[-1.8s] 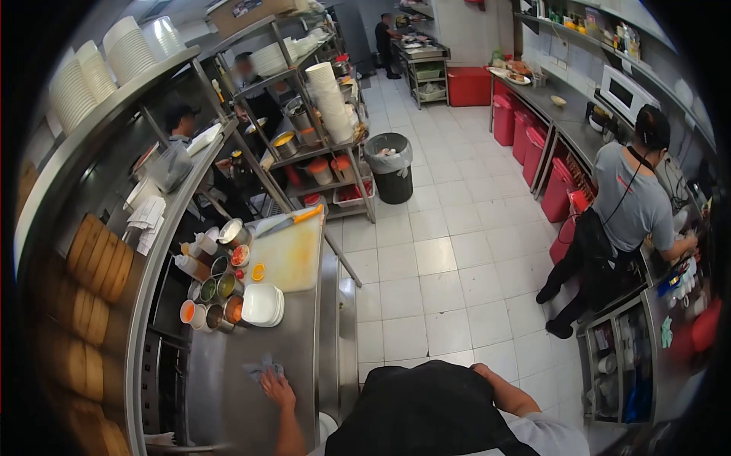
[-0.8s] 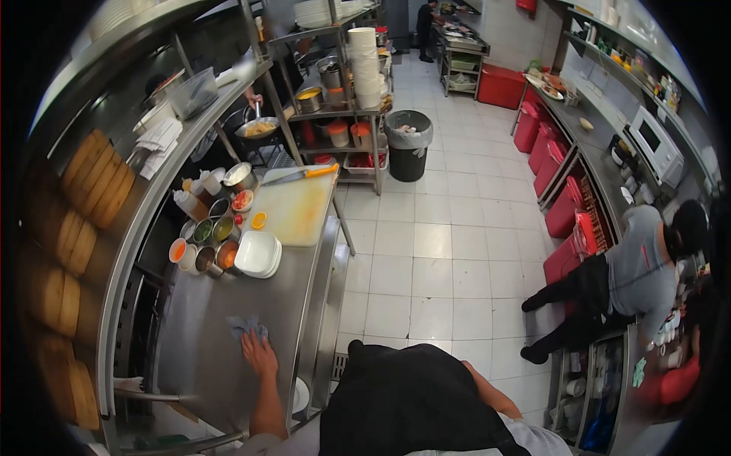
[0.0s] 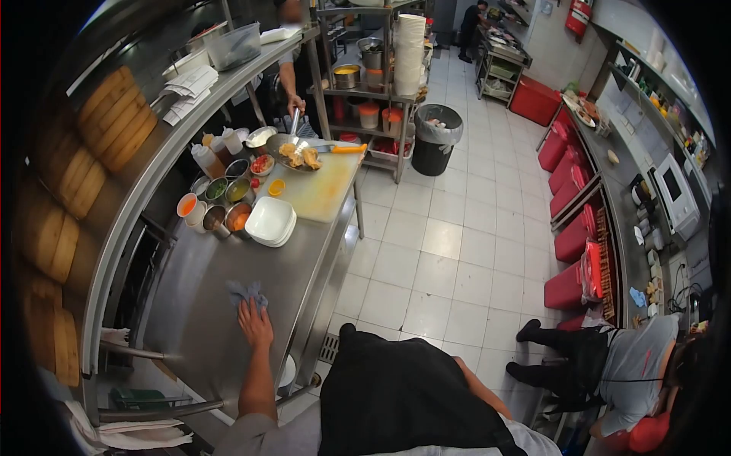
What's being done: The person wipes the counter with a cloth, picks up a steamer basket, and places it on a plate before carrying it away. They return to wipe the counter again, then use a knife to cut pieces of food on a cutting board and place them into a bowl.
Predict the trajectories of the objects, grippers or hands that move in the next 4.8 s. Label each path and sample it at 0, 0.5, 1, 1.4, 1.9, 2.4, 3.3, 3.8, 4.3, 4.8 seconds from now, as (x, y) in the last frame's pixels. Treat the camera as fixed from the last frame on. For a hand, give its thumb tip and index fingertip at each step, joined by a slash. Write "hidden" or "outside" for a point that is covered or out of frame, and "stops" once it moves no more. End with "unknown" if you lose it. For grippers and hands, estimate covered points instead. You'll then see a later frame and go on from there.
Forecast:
chef's knife with orange handle: (333, 148) (333, 148) (333, 148) (333, 148) (327, 146) (328, 144) (341, 138) (342, 144) (355, 153) (355, 154)
fried chicken piece: hidden hidden hidden hidden hidden hidden hidden (308, 160) (313, 170) (315, 173)
left hand: (262, 310)/(250, 299) (263, 310)/(250, 299) (262, 309)/(250, 298) (261, 311)/(249, 300) (278, 211)/(271, 200) (309, 169)/(297, 159) (312, 166)/(304, 160) (313, 162)/(307, 158) (308, 173)/(297, 165) (311, 171)/(298, 165)
right hand: (441, 368)/(445, 368) (445, 367)/(448, 367) (445, 320)/(444, 321) (374, 185)/(374, 180) (342, 158)/(338, 148) (348, 149)/(338, 145) (361, 147)/(357, 143) (364, 154)/(363, 151) (378, 163)/(377, 159) (376, 163)/(375, 159)

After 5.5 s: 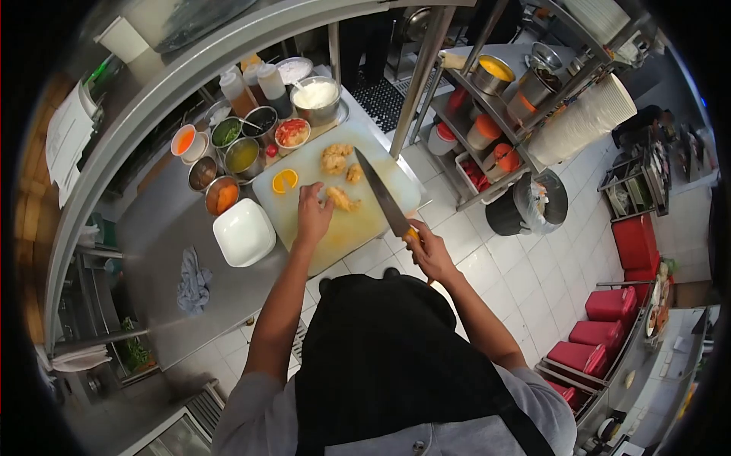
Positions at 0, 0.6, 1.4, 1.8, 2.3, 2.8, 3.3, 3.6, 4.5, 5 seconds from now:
chef's knife with orange handle: (389, 205) (346, 193) (352, 206) (372, 221) (382, 230) (388, 239) (387, 251) (370, 235) (346, 228) (334, 225)
fried chicken piece: (332, 163) (332, 163) (332, 163) (332, 163) (332, 163) (332, 163) (324, 167) (314, 215) stops
left hand: (331, 201)/(323, 186) (337, 205)/(331, 194) (336, 205)/(331, 196) (332, 209)/(327, 197) (332, 207)/(326, 199) (322, 177)/(313, 156) (321, 175)/(314, 160) (316, 220)/(309, 199) (315, 226)/(311, 211) (312, 228)/(307, 213)
right hand: (408, 239)/(408, 222) (370, 221)/(363, 196) (379, 237)/(368, 211) (400, 251)/(394, 227) (413, 257)/(405, 235) (423, 268)/(414, 245) (422, 282)/(414, 258) (400, 262)/(392, 240) (371, 255)/(363, 231) (360, 250)/(352, 226)

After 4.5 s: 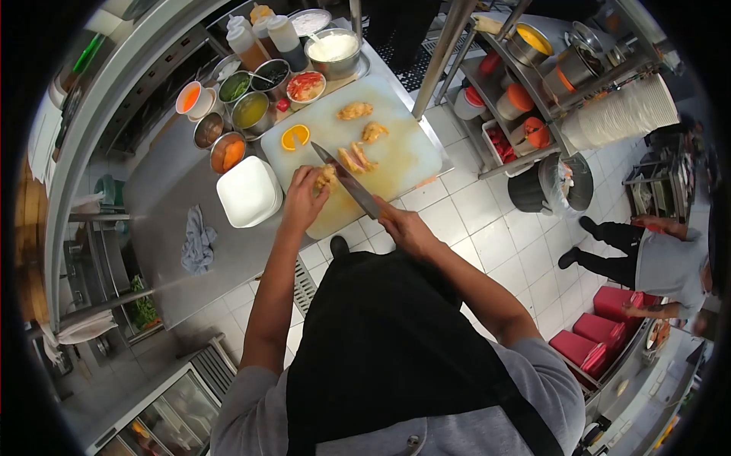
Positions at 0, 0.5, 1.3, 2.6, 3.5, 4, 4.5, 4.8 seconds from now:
chef's knife with orange handle: (358, 192) (345, 187) (340, 192) (341, 209) (397, 225) (365, 203) (362, 190) (368, 191)
fried chicken piece: (327, 178) (322, 177) (320, 180) (309, 188) (335, 155) stops
fried chicken piece: (355, 111) (355, 111) (355, 111) (355, 111) (358, 110) (315, 161) (326, 183) (326, 184)
left hand: (325, 188)/(321, 171) (322, 189)/(317, 173) (319, 190)/(312, 174) (309, 203)/(300, 198) (358, 120)/(358, 91) (310, 175)/(310, 136) (318, 196)/(314, 178) (325, 191)/(319, 183)
right hand: (383, 222)/(377, 196) (372, 217)/(364, 190) (367, 221)/(358, 197) (376, 237)/(365, 212) (430, 259)/(421, 231) (388, 228)/(379, 204) (396, 219)/(387, 195) (401, 223)/(394, 199)

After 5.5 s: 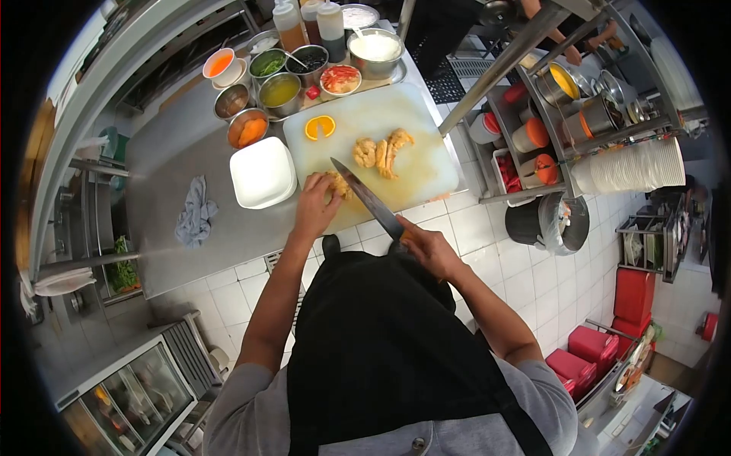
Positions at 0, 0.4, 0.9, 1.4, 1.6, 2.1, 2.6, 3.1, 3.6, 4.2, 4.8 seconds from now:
chef's knife with orange handle: (373, 206) (359, 198) (352, 199) (361, 213) (370, 219) (436, 184) (426, 158) (411, 172) (407, 171) (432, 162) (407, 164)
left hand: (337, 194)/(333, 181) (335, 192)/(332, 183) (333, 192)/(331, 181) (333, 196)/(330, 190) (321, 200)/(317, 194) (328, 192)/(322, 178) (398, 140)/(401, 132) (395, 135)/(396, 131) (389, 130)/(386, 126) (394, 125)/(390, 117) (393, 127)/(387, 123)
right hand: (406, 244)/(400, 216) (386, 234)/(382, 205) (379, 235)/(373, 207) (392, 250)/(385, 222) (401, 253)/(395, 226) (446, 231)/(452, 204) (429, 195)/(440, 170) (414, 208)/(423, 184) (413, 212)/(422, 186) (438, 207)/(447, 182) (410, 205)/(420, 180)

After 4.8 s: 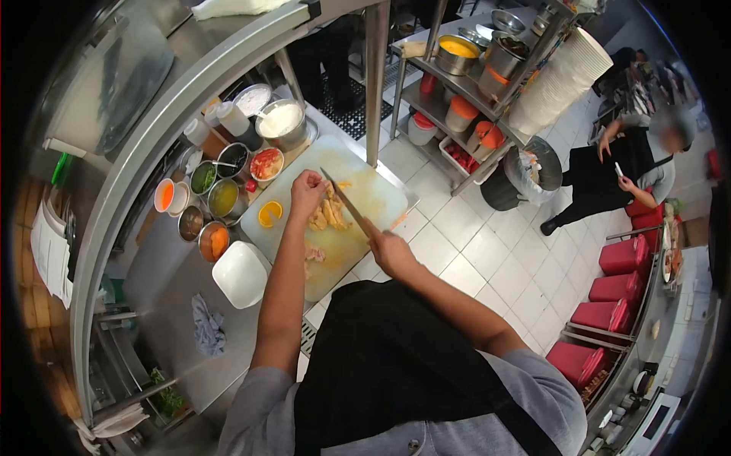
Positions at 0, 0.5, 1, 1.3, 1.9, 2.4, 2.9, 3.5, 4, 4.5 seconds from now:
chef's knife with orange handle: (352, 210) (354, 208) (370, 180) (359, 183) (362, 190) stops
small fried chicken piece: (333, 188) (324, 194) (335, 188) (332, 189) (309, 206) (276, 263) (258, 261) (345, 159) (327, 146) (329, 197)
left hand: (326, 184)/(320, 183) (315, 186)/(314, 180) (323, 183)/(319, 183) (322, 185)/(315, 180) (294, 204)/(292, 196) (258, 265)/(257, 255) (235, 269)/(240, 257) (198, 319)/(188, 319) (199, 331)/(189, 326) (320, 268)/(289, 233)
right hand: (371, 243)/(369, 218) (374, 241)/(371, 217) (386, 217)/(384, 197) (371, 214)/(369, 196) (324, 194)/(321, 187) (291, 241)/(284, 241) (277, 244)/(268, 244) (368, 158)/(362, 154) (348, 141)/(346, 138) (343, 195)/(344, 187)

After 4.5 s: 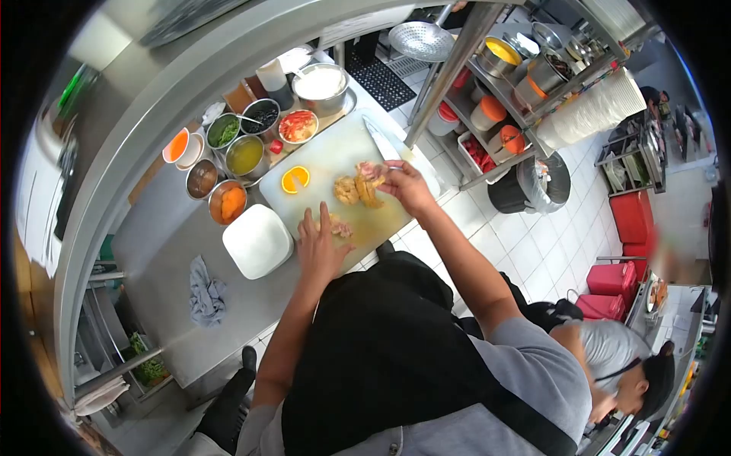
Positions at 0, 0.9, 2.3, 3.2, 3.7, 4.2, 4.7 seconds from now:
blue-grey cloth: (206, 293) (206, 293) (206, 293) (206, 293) (206, 293) (206, 293) (202, 311)
fried chicken piece: (367, 193) (364, 115) (416, 58) (416, 58) hidden hidden hidden
fried chicken piece: (346, 189) (340, 108) (400, 53) (400, 53) hidden hidden hidden
fried chicken piece: (340, 229) (340, 229) (324, 230) (449, 60) hidden hidden hidden
small fried chicken piece: (370, 172) (390, 112) (439, 63) hidden hidden hidden hidden
left hand: (348, 244)/(322, 202) (356, 116)/(358, 87) (322, 233)/(316, 215) (392, 53)/(388, 52) (292, 164)/(289, 141) (189, 301)/(172, 298) (185, 303)/(189, 298)
right hand: (384, 172)/(385, 165) (356, 124)/(377, 116) (334, 241)/(344, 221) (378, 137)/(382, 129) (419, 173)/(427, 172) (323, 249)/(338, 244) (292, 301)/(284, 270)

